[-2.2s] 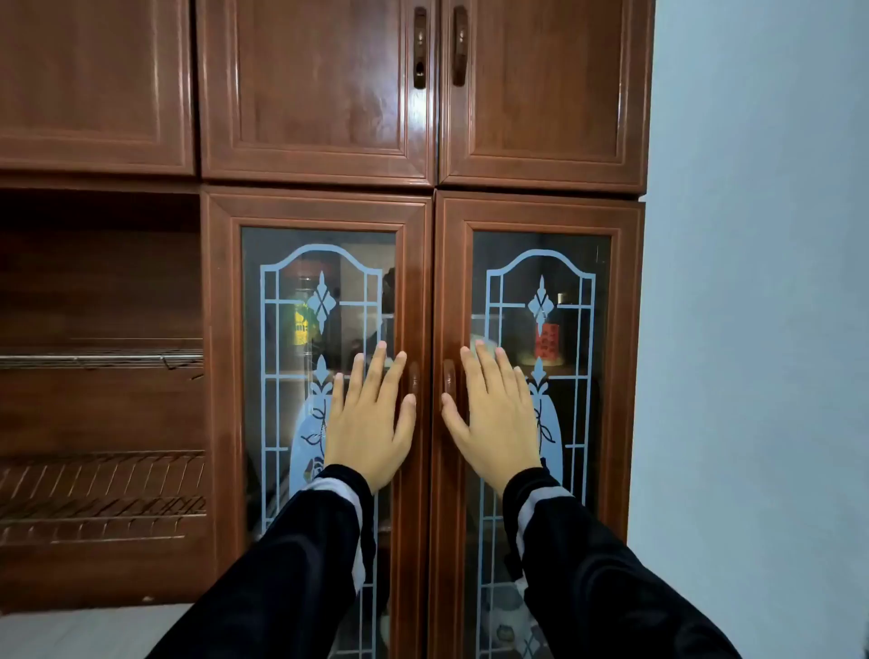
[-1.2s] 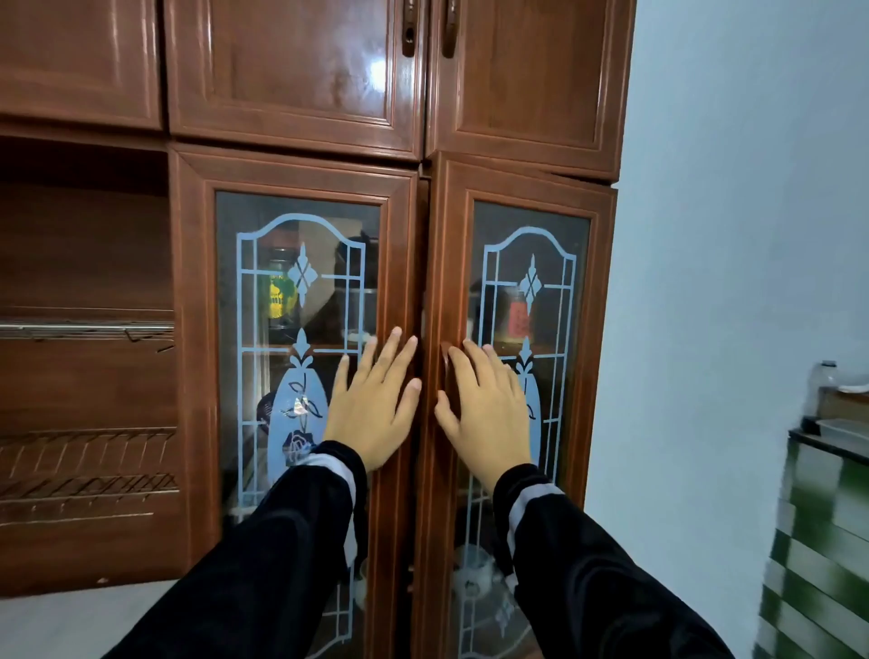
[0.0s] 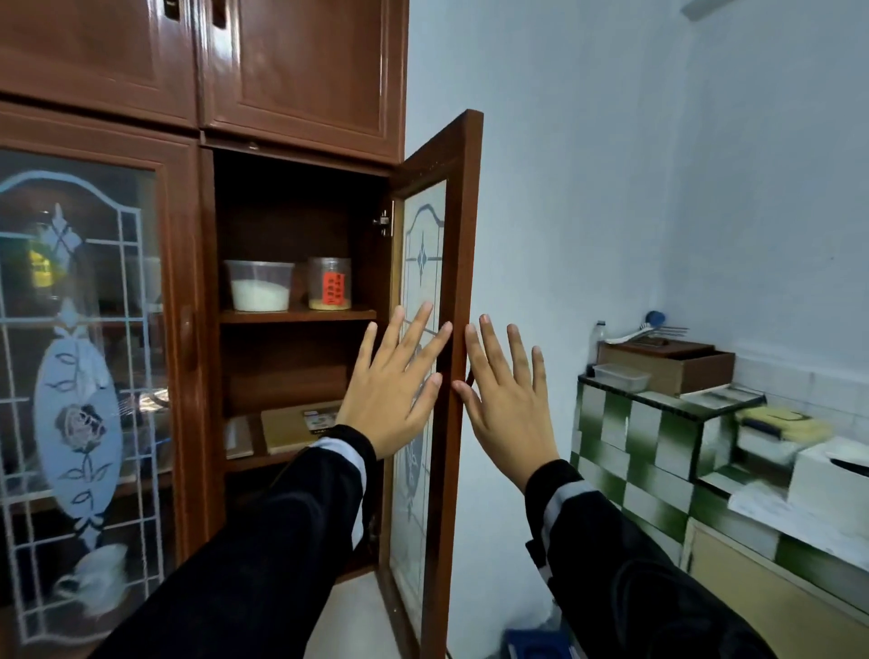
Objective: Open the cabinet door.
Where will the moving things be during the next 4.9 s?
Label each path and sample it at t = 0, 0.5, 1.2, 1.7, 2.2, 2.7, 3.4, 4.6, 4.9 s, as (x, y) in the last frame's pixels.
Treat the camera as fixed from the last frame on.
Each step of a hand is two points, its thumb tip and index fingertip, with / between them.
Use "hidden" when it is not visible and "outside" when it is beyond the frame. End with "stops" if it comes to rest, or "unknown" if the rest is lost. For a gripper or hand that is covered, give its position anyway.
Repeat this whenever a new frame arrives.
right-hinged glass cabinet door with rose pattern: (424, 394) (443, 403) (435, 377) stops
left-hinged glass cabinet door with rose pattern: (79, 401) (79, 401) (79, 401) (79, 401) (79, 401) (79, 401) (69, 412) outside outside
left hand: (436, 372)/(443, 321) (468, 386)/(485, 342) (428, 384)/(433, 356) (243, 380)/(244, 349) (160, 372)/(150, 326) (198, 343)/(168, 301) (176, 358)/(155, 303) outside outside
right hand: (460, 378)/(476, 325) (503, 385)/(517, 333) (464, 380)/(466, 347) (323, 388)/(326, 359) (228, 385)/(237, 355) (227, 363)/(240, 329) (218, 378)/(213, 333) outside outside

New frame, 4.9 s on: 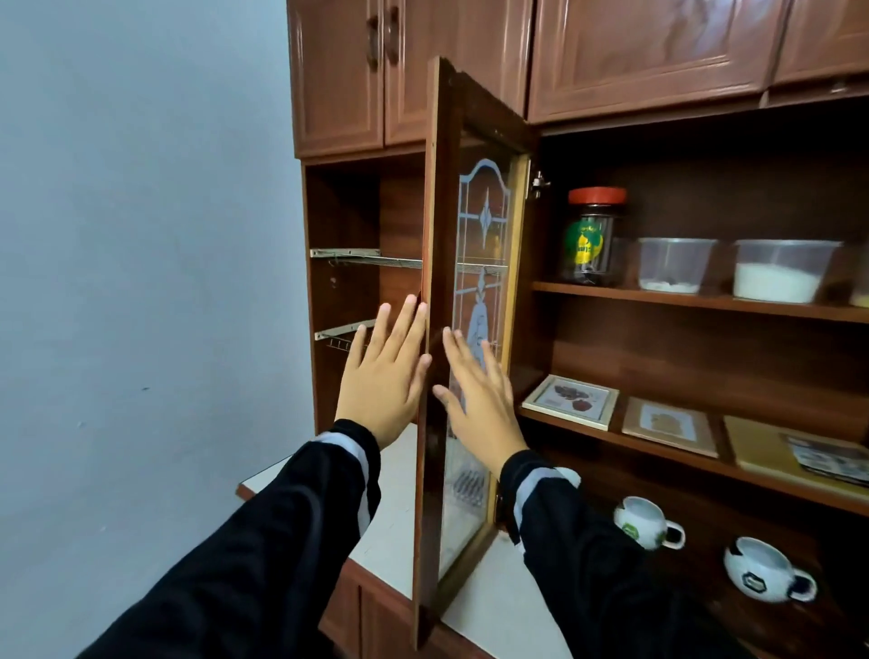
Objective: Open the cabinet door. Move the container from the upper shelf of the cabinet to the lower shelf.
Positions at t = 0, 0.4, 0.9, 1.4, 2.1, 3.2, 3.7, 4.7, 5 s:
left-hinged glass cabinet door with rose pattern: (471, 360) (460, 347) (465, 386) stops
clear plastic tub of white powder: (781, 270) (781, 270) (781, 270) (781, 270) (781, 270) (781, 270) (776, 270) (767, 278) (745, 336)
small clear jar with orange label: (861, 279) (861, 279) (861, 279) (861, 279) (861, 279) (861, 279) outside outside (857, 346)
left hand: (421, 353)/(418, 305) (384, 350)/(382, 303) (385, 362)/(381, 315) (441, 382)/(442, 365) (683, 381)/(676, 365) (821, 277)/(766, 235) (817, 278)/(768, 244) (803, 306)/(753, 270) (782, 370)/(728, 331)
right hand: (437, 380)/(450, 322) (404, 379)/(420, 325) (407, 376)/(421, 325) (474, 389)/(487, 353) (739, 394)/(771, 363) (849, 276)/outside (851, 282)/outside (833, 309)/outside (812, 366)/outside

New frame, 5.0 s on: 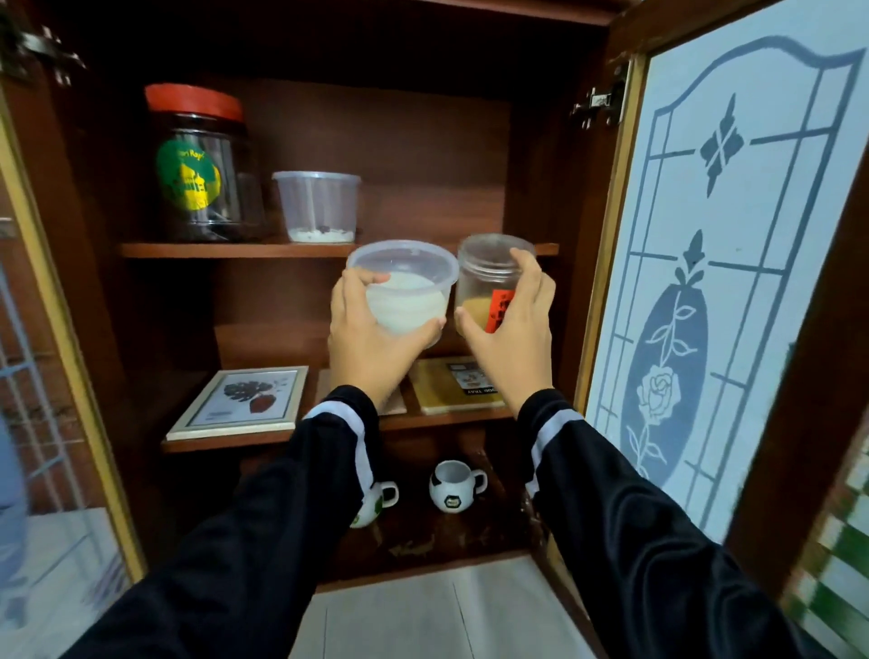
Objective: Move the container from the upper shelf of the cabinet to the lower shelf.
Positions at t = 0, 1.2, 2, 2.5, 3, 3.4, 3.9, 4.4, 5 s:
clear plastic tub of white powder: (403, 288) (371, 627) outside outside hidden hidden hidden outside outside
small clear jar with orange label: (492, 283) (476, 631) outside outside hidden hidden outside outside outside
left hand: (440, 320)/(385, 285) outside/(340, 644) outside outside unknown
right hand: (462, 310)/(511, 250) (448, 649)/(500, 571) outside outside unknown

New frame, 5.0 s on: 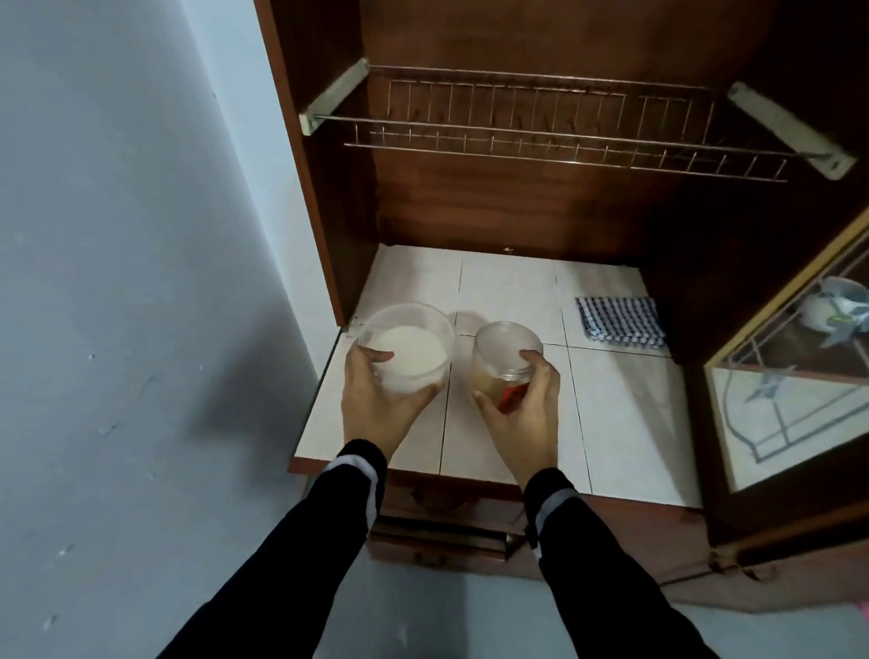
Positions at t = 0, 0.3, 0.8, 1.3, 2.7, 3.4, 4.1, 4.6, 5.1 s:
clear plastic tub of white powder: (406, 348) (410, 347) (415, 337) (416, 339) (413, 315) stops
small clear jar with orange label: (505, 365) (498, 354) (498, 334) (494, 331) (486, 340) stops
left hand: (440, 383)/(388, 356) (441, 370)/(391, 346) (443, 349)/(400, 325) (439, 350)/(400, 322) (444, 434)/(422, 391) outside/(613, 598) outside outside outside
right hand: (477, 393)/(519, 351) (472, 379)/(511, 341) (475, 354)/(509, 321) (472, 351)/(506, 317) (496, 454)/(534, 417) outside/(753, 645) outside outside outside

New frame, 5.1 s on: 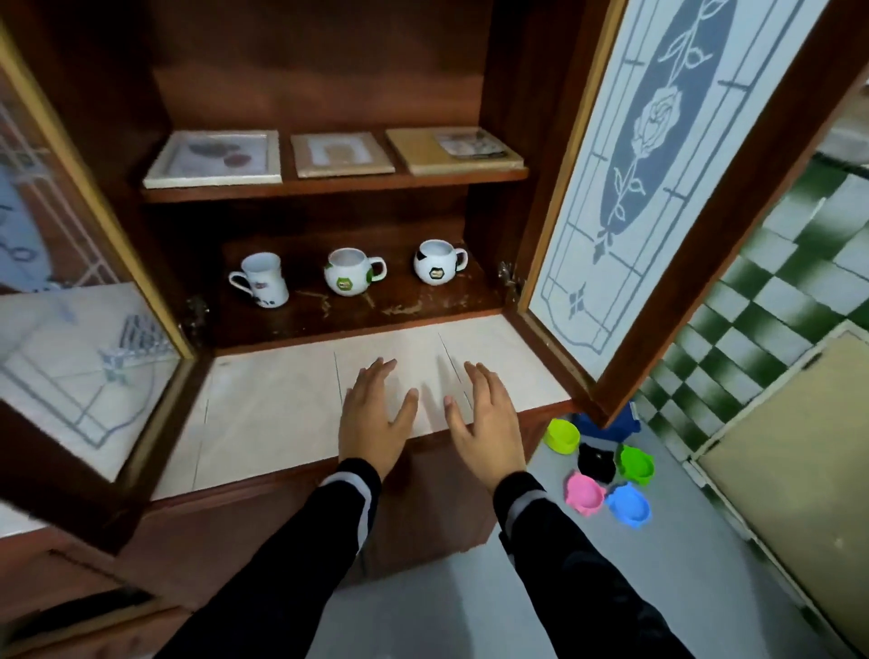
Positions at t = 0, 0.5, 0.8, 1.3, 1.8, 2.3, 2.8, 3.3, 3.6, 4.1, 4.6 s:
large jar with red lid and green label: hidden hidden outside outside outside outside outside outside outside outside (199, 99)
nearly empty clear plastic tub with dark bits: hidden hidden outside outside outside outside outside outside outside outside (372, 81)
left hand: (412, 387)/(392, 359) (339, 305)/(307, 287) (289, 229)/(252, 205) (230, 47)/outside outside outside outside outside outside outside (302, 153)/(196, 45)
right hand: (451, 394)/(469, 364) (380, 304)/(389, 271) (335, 233)/(346, 199) (273, 50)/(292, 2) outside outside outside outside outside outside (353, 122)/(398, 59)

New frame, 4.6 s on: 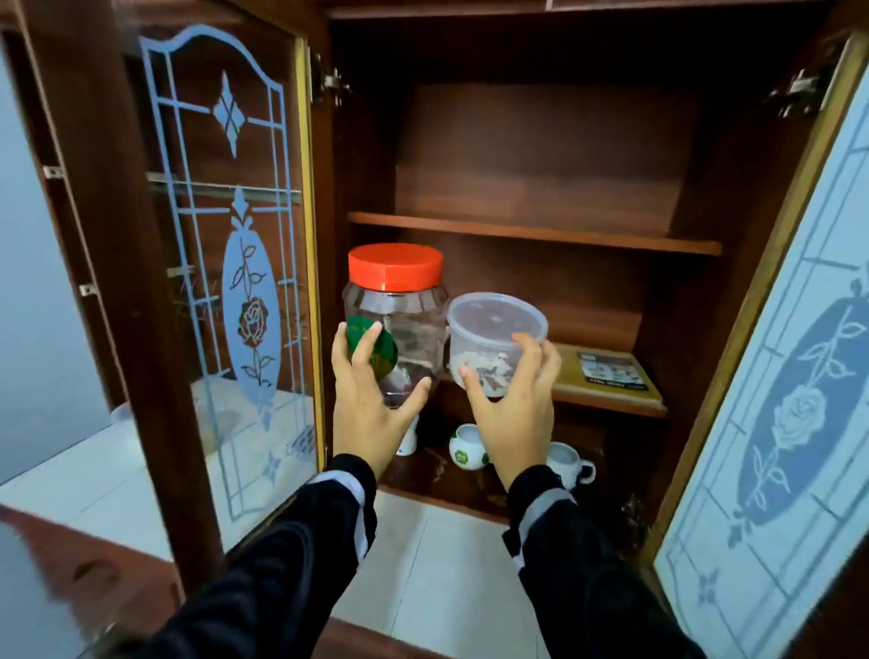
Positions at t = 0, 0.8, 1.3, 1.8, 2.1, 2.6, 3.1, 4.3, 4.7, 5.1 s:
large jar with red lid and green label: (395, 323) (233, 543) outside outside outside outside (74, 451) (89, 446) (91, 447) (82, 442)
nearly empty clear plastic tub with dark bits: (494, 342) (353, 562) outside outside outside (84, 489) (125, 473) (136, 476) stops
left hand: (424, 382)/(379, 322) (261, 651)/(181, 597) outside outside outside (5, 534)/outside (68, 491)/(35, 446) (79, 499)/(49, 448) (83, 500)/(51, 452) (80, 491)/(50, 445)
right hand: (467, 369)/(512, 335) (313, 624)/(373, 561) outside outside outside/(4, 554) (42, 525)/(91, 479) (86, 499)/(130, 474) (101, 499)/(141, 480) (106, 496)/(136, 472) (101, 496)/(149, 475)

